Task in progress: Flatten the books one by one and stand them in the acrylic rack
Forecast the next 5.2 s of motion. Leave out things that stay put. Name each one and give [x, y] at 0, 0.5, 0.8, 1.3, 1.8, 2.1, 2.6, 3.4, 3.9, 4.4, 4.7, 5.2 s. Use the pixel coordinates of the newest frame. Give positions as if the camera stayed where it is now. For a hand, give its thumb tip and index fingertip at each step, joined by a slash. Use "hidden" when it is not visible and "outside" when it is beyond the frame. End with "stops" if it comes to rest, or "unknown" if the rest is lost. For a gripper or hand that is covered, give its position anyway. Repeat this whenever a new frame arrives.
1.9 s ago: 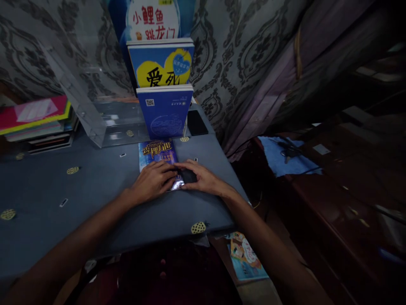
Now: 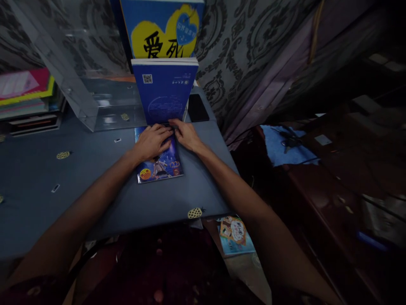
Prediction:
blue illustrated book with gold title: [158, 152] [158, 152] [158, 152] [158, 152] [158, 152] [158, 152] [158, 152] [158, 152] [156, 152] [159, 153] [162, 157] [164, 158]
left hand: [170, 141]/[174, 134] [175, 161]/[180, 158] [176, 178]/[184, 171] [173, 173]/[183, 170] [167, 165]/[174, 161] [157, 155]/[164, 149] [146, 146]/[144, 136] [140, 144]/[141, 135] [139, 141]/[134, 133] [142, 141]/[141, 135] [146, 143]/[145, 137] [147, 144]/[148, 137]
right hand: [176, 131]/[165, 121] [172, 130]/[165, 122] [171, 131]/[165, 123] [167, 138]/[165, 128] [173, 153]/[168, 143] [172, 158]/[167, 144] [172, 158]/[168, 144] [172, 158]/[168, 144] [172, 159]/[169, 144] [173, 158]/[170, 142] [177, 151]/[177, 134] [177, 149]/[182, 133]

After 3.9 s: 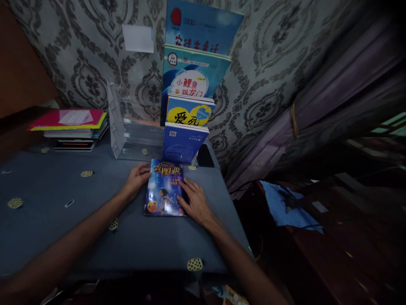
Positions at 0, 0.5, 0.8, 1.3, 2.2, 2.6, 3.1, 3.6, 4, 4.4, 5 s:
blue illustrated book with gold title: [165, 186] [167, 188] [170, 192] [172, 194] [173, 194] [173, 195] [173, 189] stops
left hand: [153, 173]/[150, 165] [157, 174]/[156, 168] [160, 177]/[159, 171] [161, 178]/[162, 171] [163, 186]/[164, 169] [163, 187]/[164, 169] [166, 183]/[162, 165] stops
right hand: [177, 196]/[177, 181] [179, 195]/[178, 180] [183, 189]/[185, 174] [185, 187]/[190, 173] [186, 185]/[189, 173] [184, 189]/[188, 173] stops

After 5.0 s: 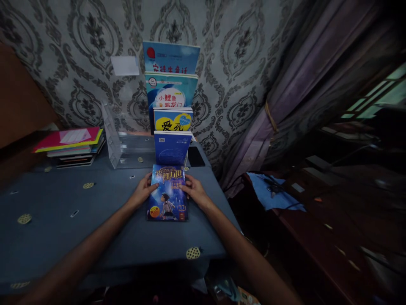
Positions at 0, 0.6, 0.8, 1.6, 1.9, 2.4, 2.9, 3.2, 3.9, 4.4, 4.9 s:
blue illustrated book with gold title: [168, 192] [172, 141] [172, 133] [173, 145] [173, 148] stops
left hand: [160, 182]/[158, 172] [160, 139]/[154, 125] [160, 133]/[153, 119] [161, 145]/[158, 135] [161, 146]/[158, 136] [157, 150]/[154, 140] [158, 151]/[157, 137] [157, 151]/[157, 137] [156, 153]/[156, 140] [156, 153]/[156, 140] [156, 156]/[156, 139]
right hand: [178, 185]/[179, 175] [184, 141]/[187, 128] [185, 135]/[188, 123] [184, 146]/[186, 137] [184, 148]/[186, 139] [184, 152]/[183, 149] [185, 153]/[186, 146] [186, 151]/[185, 140] [186, 153]/[186, 141] stops

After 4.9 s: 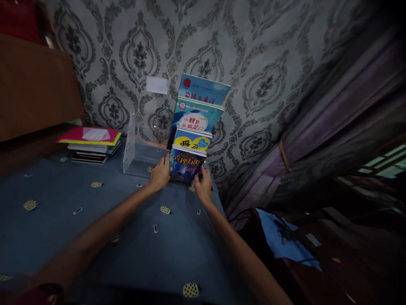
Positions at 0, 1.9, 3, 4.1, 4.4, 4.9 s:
left hand: [167, 170]/[170, 153] [176, 157]/[175, 145] stops
right hand: [196, 175]/[197, 164] [199, 156]/[198, 152] [201, 149]/[200, 142] [200, 153]/[202, 147] [202, 156]/[200, 155] [202, 156]/[198, 155]

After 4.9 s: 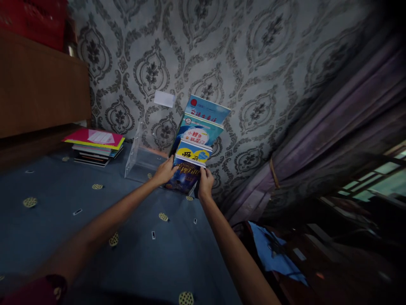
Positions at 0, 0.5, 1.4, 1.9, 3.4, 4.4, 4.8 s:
thin pink book with white text panel: [96, 136] [96, 136] [96, 136] [96, 136] [96, 136] [87, 162] [82, 175]
left hand: [177, 167]/[176, 154] [177, 167]/[174, 152] [169, 174]/[169, 159] [145, 188]/[149, 184] [111, 146]/[103, 144] unknown
right hand: [202, 167]/[198, 166] [204, 162]/[203, 156] [204, 178]/[205, 173] [167, 203]/[168, 194] [166, 204]/[164, 201] stops

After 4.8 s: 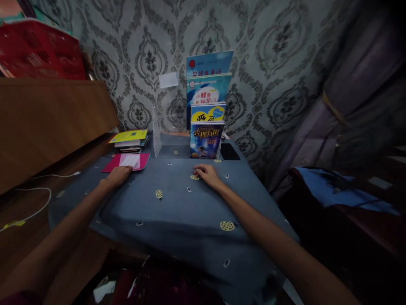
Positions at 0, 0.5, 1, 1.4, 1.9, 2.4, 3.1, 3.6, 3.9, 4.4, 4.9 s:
thin pink book with white text panel: [128, 162] [133, 169] [135, 169] [148, 175] [188, 185] [180, 182] stops
left hand: [129, 171]/[131, 172] [134, 180]/[137, 180] [134, 181]/[139, 179] [143, 191]/[153, 186] [176, 203]/[186, 198] [160, 191]/[172, 188] [165, 172]/[167, 167] [177, 168]/[183, 165] [186, 167]/[195, 165] [189, 168]/[197, 165] [189, 168]/[197, 166]

